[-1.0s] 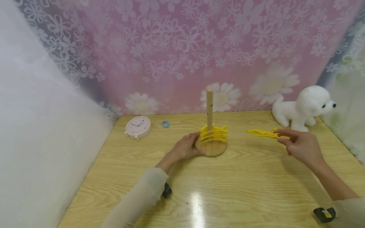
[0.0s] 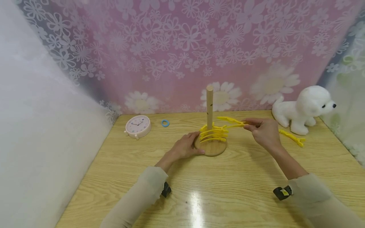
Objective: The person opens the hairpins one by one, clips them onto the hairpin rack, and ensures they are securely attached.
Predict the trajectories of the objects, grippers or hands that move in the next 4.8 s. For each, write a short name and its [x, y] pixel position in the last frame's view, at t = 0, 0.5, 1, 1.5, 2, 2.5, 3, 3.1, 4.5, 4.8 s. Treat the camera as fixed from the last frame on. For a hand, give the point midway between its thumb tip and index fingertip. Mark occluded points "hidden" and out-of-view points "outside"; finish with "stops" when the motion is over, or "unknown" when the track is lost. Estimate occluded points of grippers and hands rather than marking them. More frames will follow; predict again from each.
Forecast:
yellow hairpin: [233, 122] [218, 123] [213, 123] stops
right hand: [247, 122] [234, 121] [228, 122] [227, 122] [226, 122] [226, 122] [225, 123] [225, 123] [263, 129] [279, 132]

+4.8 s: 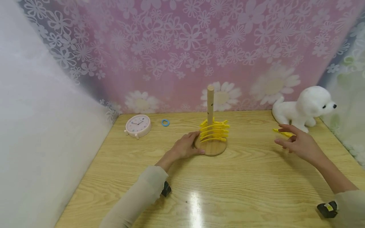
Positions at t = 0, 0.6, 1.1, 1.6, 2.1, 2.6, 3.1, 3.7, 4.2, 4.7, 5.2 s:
yellow hairpin: [287, 134] [287, 134] [290, 136] [292, 136] [286, 132] [272, 129] [258, 124] [238, 118] [225, 117] [216, 117] [214, 118]
right hand: [280, 132] [300, 139] [301, 142] [303, 139] [299, 135] [286, 131] [272, 127] [253, 119] [240, 117] [232, 117] [229, 117]

